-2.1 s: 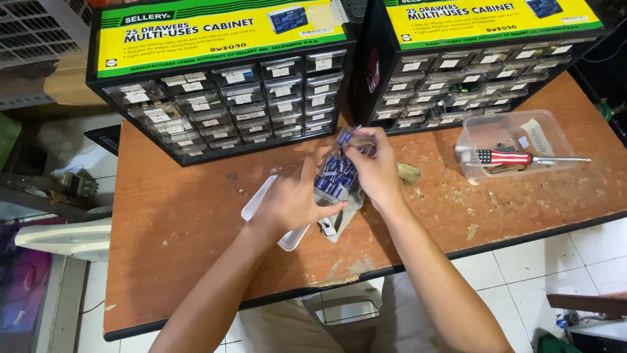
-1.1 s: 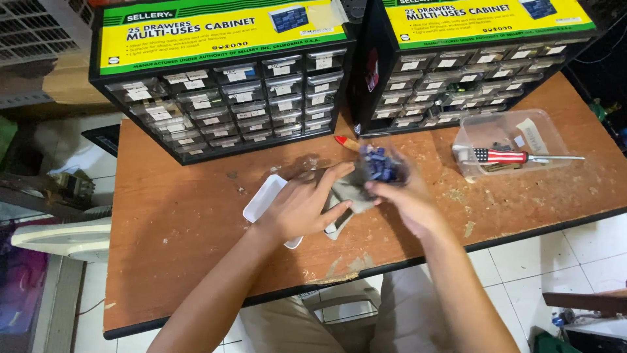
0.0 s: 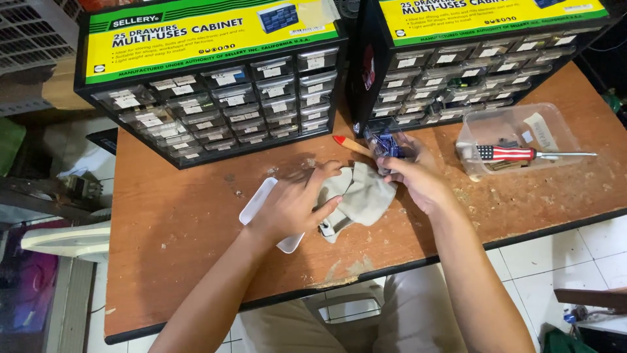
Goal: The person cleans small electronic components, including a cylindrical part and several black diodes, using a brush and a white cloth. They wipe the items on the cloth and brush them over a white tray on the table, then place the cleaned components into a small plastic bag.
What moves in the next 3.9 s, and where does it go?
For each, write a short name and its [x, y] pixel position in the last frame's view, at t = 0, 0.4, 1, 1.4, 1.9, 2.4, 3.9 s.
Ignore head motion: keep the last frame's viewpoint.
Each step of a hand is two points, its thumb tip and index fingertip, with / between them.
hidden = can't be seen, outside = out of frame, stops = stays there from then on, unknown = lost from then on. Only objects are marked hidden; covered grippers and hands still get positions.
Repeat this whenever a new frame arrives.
clear drawer of blue components: [386, 145] [384, 142] [381, 136] [380, 135] [378, 128] stops
left hand: [339, 199]/[338, 167] [338, 201]/[339, 167] [337, 202]/[336, 169] [338, 200]/[336, 169] [335, 202]/[334, 170] [319, 179]/[303, 161] [267, 146]/[265, 149]
right hand: [378, 162]/[398, 138] [375, 161]/[397, 135] [364, 155]/[394, 130] [370, 155]/[398, 138] [376, 151]/[376, 136] [372, 155]/[382, 128] [353, 163]/[359, 138]

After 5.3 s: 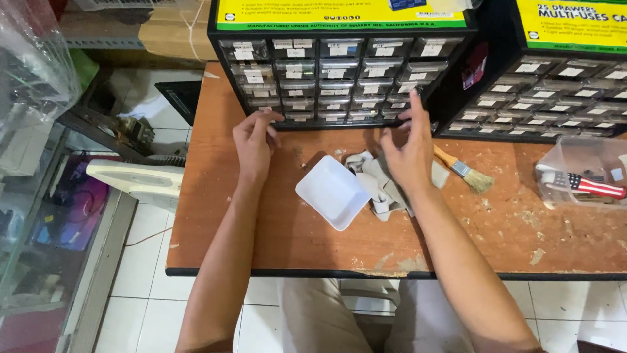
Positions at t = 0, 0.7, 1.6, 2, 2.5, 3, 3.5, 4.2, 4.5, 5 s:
clear plastic drawer: [372, 88] [372, 88] [376, 101] [377, 104] [385, 112] [382, 111] [370, 133] [359, 160] [360, 164] [361, 157]
bunch of small black components: hidden hidden [374, 102] [377, 104] [383, 116] [379, 112] [368, 136] [360, 159] stops
left hand: [267, 113]/[282, 117] [246, 110]/[273, 109] [253, 110]/[278, 118] [254, 108]/[279, 119] [256, 107]/[278, 118] [259, 106]/[281, 115] [272, 123]/[310, 101] [313, 155]/[329, 133] [319, 173]/[333, 137] [327, 157]/[329, 148]
right hand: [386, 133]/[415, 93] [390, 133]/[372, 91] [423, 107]/[382, 117] [400, 113]/[369, 115] [416, 130]/[377, 136] [409, 127]/[371, 129] [403, 146]/[368, 152] [389, 153]/[374, 170] [397, 160]/[378, 179] [390, 170]/[373, 158]

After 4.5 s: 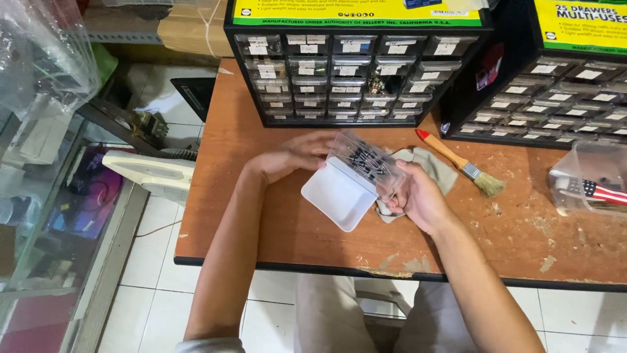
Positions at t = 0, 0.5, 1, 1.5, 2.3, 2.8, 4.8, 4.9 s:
clear plastic drawer: [367, 164] [369, 157] [379, 154] [357, 163] [389, 147] [382, 152] [370, 139] [370, 139]
white square tray: [339, 194] [331, 184] [335, 189] [343, 189] [345, 190] [343, 193] [350, 184] [350, 184]
bunch of small black components: [367, 162] [371, 158] [369, 155] [347, 173] [341, 190] [341, 196] [345, 188] [345, 188]
left hand: [326, 170]/[341, 136] [335, 156]/[337, 147] [337, 156]/[347, 148] [332, 127]/[350, 126] [341, 159]/[353, 156] [341, 174]/[351, 156] [288, 125]/[304, 130] [290, 125]/[305, 130]
right hand: [404, 160]/[385, 179] [397, 170]/[380, 159] [417, 150]/[379, 152] [368, 190]/[371, 160] [423, 148]/[387, 156] [424, 141]/[416, 150] unknown

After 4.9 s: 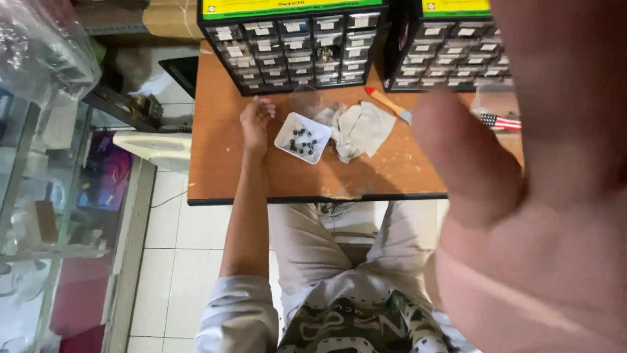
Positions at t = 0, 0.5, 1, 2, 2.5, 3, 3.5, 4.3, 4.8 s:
clear plastic drawer: [310, 102] [310, 102] [310, 102] [310, 102] [310, 102] [310, 102] [310, 102] [318, 113] [325, 110]
paintbrush with red-tipped wooden handle: [394, 107] [394, 107] [394, 107] [394, 107] [394, 107] [394, 107] [394, 107] [390, 125] [390, 129]
left hand: [258, 99]/[272, 103] [257, 99]/[268, 102] [254, 102]/[266, 108] [262, 109]/[272, 111] [269, 108]/[277, 117] [260, 112]/[269, 118] [295, 111]/[282, 100] [301, 118]/[297, 125] [353, 124]/[300, 95]

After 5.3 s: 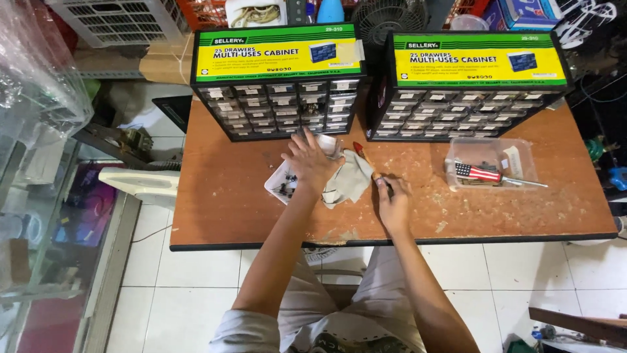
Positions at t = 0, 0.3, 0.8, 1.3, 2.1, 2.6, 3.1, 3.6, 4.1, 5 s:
clear plastic drawer: [321, 146] [327, 149] [346, 179] [355, 190] [355, 211] [351, 204] [347, 201] [344, 204] [344, 196] [344, 182]
paintbrush with red-tipped wooden handle: [374, 171] [396, 169] [453, 226] [436, 258] [440, 291] [398, 283] [388, 257] [385, 256] [374, 246] [378, 219]
left hand: [349, 154]/[305, 131] [345, 175]/[307, 126] [362, 216]/[329, 155] [373, 223]/[346, 179] [323, 179]/[356, 171] [335, 178]/[362, 173] [328, 176]/[362, 171] [322, 180]/[343, 184] [326, 180]/[347, 178] [327, 156]/[345, 158]
right hand: [381, 181]/[382, 179] [402, 180]/[404, 176] [398, 213]/[399, 200] [379, 213]/[379, 205] [385, 231]/[383, 224] [359, 224]/[353, 217] [359, 222]/[353, 214] [357, 220]/[349, 214] [358, 220]/[354, 219] [356, 207]/[354, 202]

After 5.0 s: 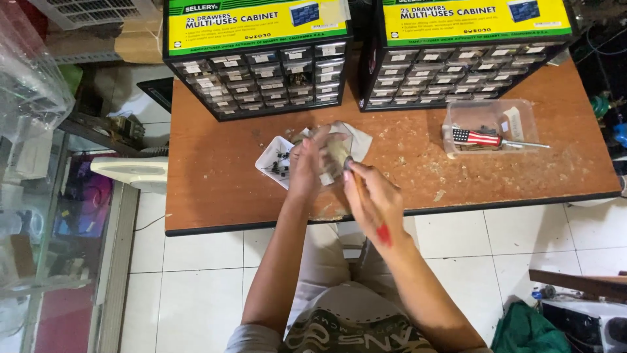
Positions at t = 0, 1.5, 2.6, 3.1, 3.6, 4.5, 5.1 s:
clear plastic drawer: [331, 155] [327, 145] [351, 151] [334, 139] [326, 142] [322, 150] [326, 153]
paintbrush with red-tipped wooden handle: [360, 189] [361, 182] [392, 185] [380, 185] [357, 194] [352, 191] [353, 196]
left hand: [310, 128]/[331, 129] [306, 106]/[326, 121] [345, 124]/[355, 139] [329, 117]/[345, 117] [298, 120]/[333, 99] [295, 125]/[327, 107] [309, 142]/[333, 124]
right hand: [345, 181]/[343, 176] [334, 160]/[327, 162] [361, 167]/[358, 170] [371, 168]/[359, 167] [332, 179]/[327, 174] [337, 182]/[332, 178] [332, 186]/[324, 179]

